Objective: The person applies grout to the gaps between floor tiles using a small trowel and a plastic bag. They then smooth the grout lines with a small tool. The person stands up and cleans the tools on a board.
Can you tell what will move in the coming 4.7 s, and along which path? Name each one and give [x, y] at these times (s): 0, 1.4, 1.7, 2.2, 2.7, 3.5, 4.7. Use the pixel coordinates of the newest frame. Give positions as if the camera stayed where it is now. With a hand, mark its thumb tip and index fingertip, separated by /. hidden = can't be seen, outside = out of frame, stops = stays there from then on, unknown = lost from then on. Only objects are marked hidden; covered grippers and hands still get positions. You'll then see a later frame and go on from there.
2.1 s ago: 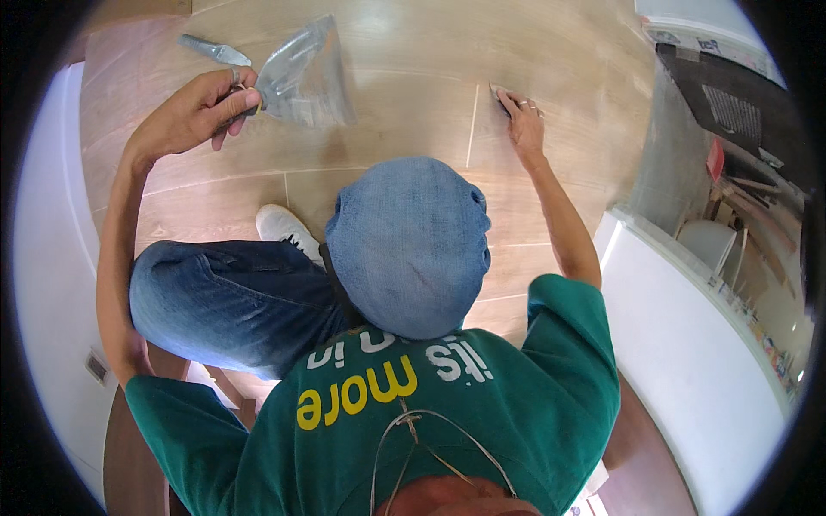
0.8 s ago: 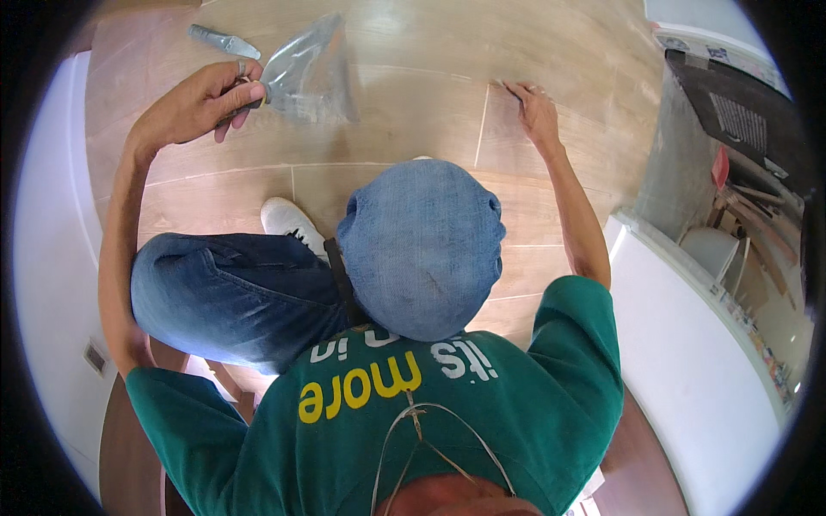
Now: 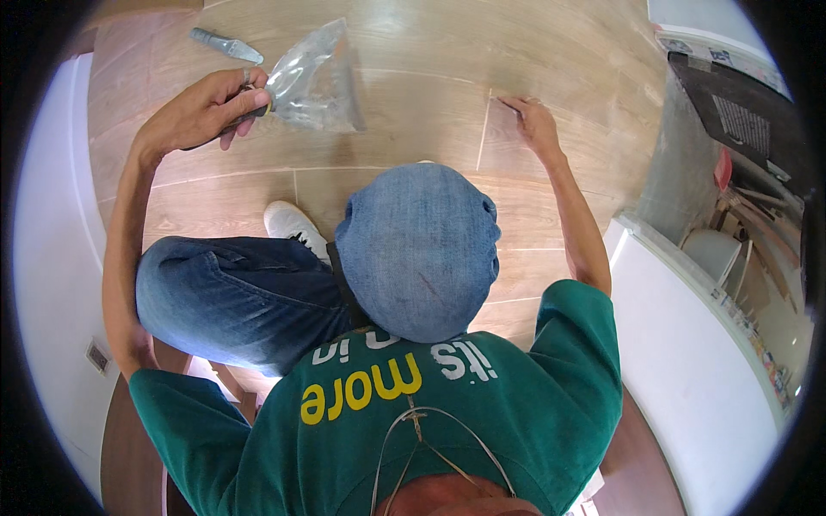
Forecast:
wide putty knife with black and yellow handle: [306, 85] [309, 67] [328, 63] [332, 70] [332, 73] [326, 89] [311, 88]
small flat metal scraper: [511, 104] [542, 73] [510, 116] [462, 69] [436, 54] [509, 101] [527, 101]
left hand: [271, 91]/[258, 112] [269, 69]/[259, 100] [286, 62]/[274, 93] [291, 70]/[282, 97] [295, 72]/[280, 102] [290, 83]/[277, 108] [272, 81]/[261, 109]
right hand: [519, 112]/[504, 95] [551, 82]/[529, 54] [515, 124]/[505, 104] [489, 77]/[445, 49] [470, 66]/[414, 44] [519, 114]/[506, 92] [539, 118]/[525, 96]

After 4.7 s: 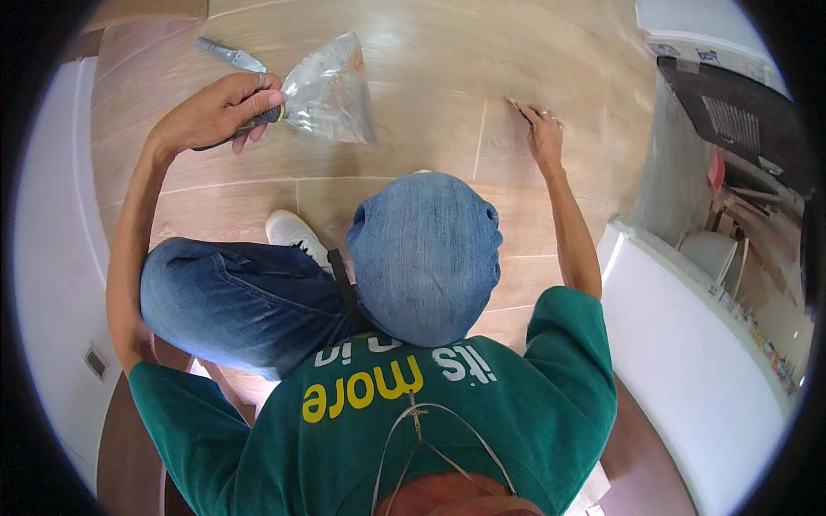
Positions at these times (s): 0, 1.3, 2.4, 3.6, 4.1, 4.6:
wide putty knife with black and yellow handle: [319, 98] hidden hidden outside outside outside
small flat metal scraper: [520, 111] [417, 80] hidden [293, 513] outside [298, 514]
right hand: [532, 127]/[517, 107] [467, 136]/[335, 63] [369, 431]/[348, 400] outside/[288, 509] outside [298, 515]/[297, 511]

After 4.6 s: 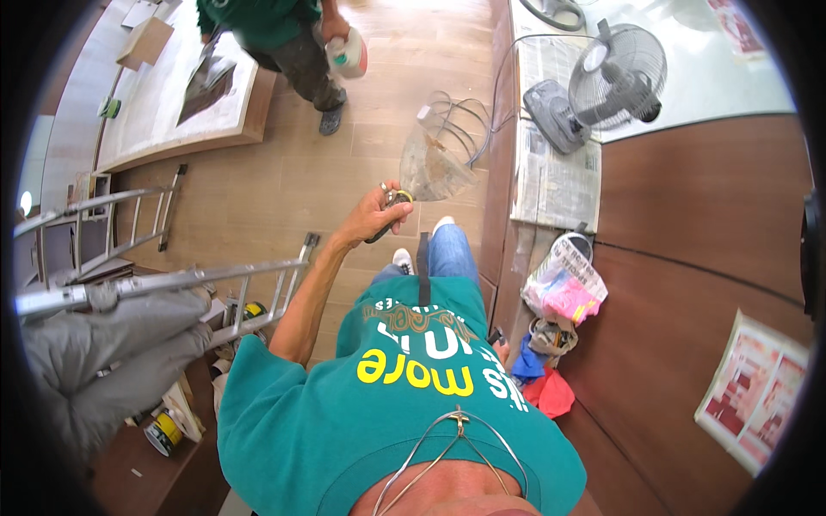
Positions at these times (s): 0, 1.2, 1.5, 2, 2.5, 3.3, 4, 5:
wide putty knife with black and yellow handle: [427, 173] outside outside outside outside outside outside outside
small flat metal scraper: [496, 338] [502, 25] outside outside outside outside outside outside
left hand: [411, 208]/[405, 203] outside outside outside outside outside outside outside
right hand: [498, 335]/[497, 332] [501, 21]/[502, 30] outside outside outside outside outside outside

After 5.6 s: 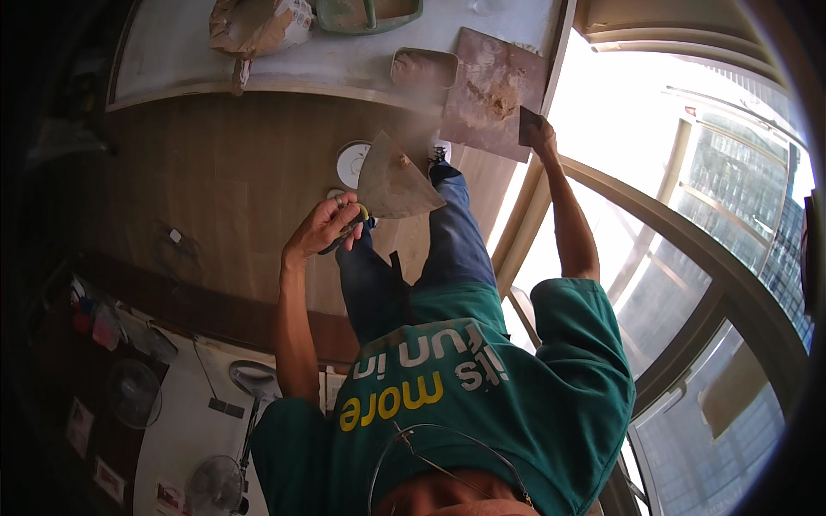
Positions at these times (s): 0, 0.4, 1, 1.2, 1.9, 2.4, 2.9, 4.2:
wide putty knife with black and yellow handle: [388, 187] [432, 209] [434, 182] [444, 177] [535, 127] [348, 247] [233, 401] [194, 381]
small flat metal scraper: [529, 126] [503, 121] [484, 113] [494, 122] [583, 93] [500, 63] [227, 323] [313, 94]
left hand: [358, 207]/[359, 219] [406, 225]/[408, 235] [411, 201]/[412, 212] [418, 192]/[416, 206] [483, 143]/[467, 165] [312, 307]/[326, 298] [236, 419]/[261, 400] [209, 422]/[229, 384]
right hand: [530, 124]/[529, 116] [503, 114]/[507, 115] [480, 112]/[481, 109] [495, 120]/[496, 113] [583, 119]/[584, 110] [533, 105]/[515, 41] [304, 278]/[221, 370] [285, 84]/[259, 79]

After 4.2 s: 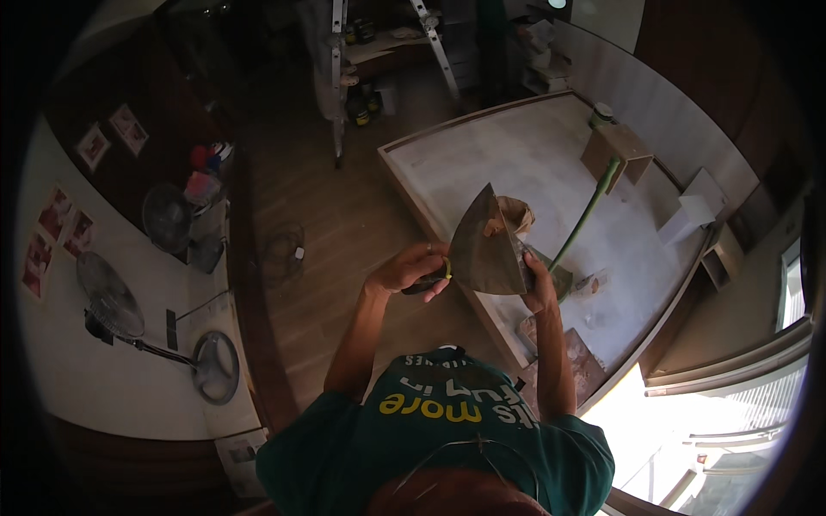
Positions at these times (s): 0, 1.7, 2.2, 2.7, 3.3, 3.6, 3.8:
wide putty knife with black and yellow handle: [480, 250] [410, 206] [423, 219] [429, 209] [425, 215] [423, 221] [424, 223]
small flat metal scraper: [524, 266] [452, 235] [462, 256] [466, 246] [463, 252] stops
left hand: [444, 260]/[453, 271] [433, 239]/[418, 231] [438, 261]/[423, 245] [445, 248]/[431, 234] [441, 252]/[430, 237] [438, 257]/[427, 245] [438, 257]/[427, 245]

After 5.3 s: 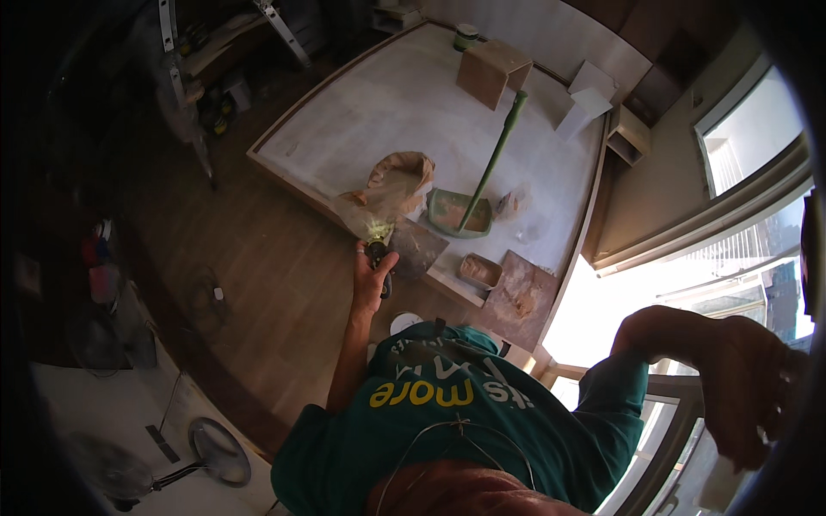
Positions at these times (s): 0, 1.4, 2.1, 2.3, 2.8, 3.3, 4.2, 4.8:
wide putty knife with black and yellow handle: [370, 215] [238, 303] [242, 254] [260, 209] [241, 166] [239, 136] [277, 90] [266, 87]
small flat metal scraper: [417, 248] [281, 318] [279, 270] [294, 227] [274, 178] [260, 153] [294, 108] [290, 108]
left hand: [396, 254]/[380, 241] [264, 327]/[252, 316] [262, 277]/[253, 270] [276, 232]/[268, 229] [256, 183]/[246, 181] [244, 153]/[242, 152] [278, 105]/[279, 105] [273, 106]/[271, 104]

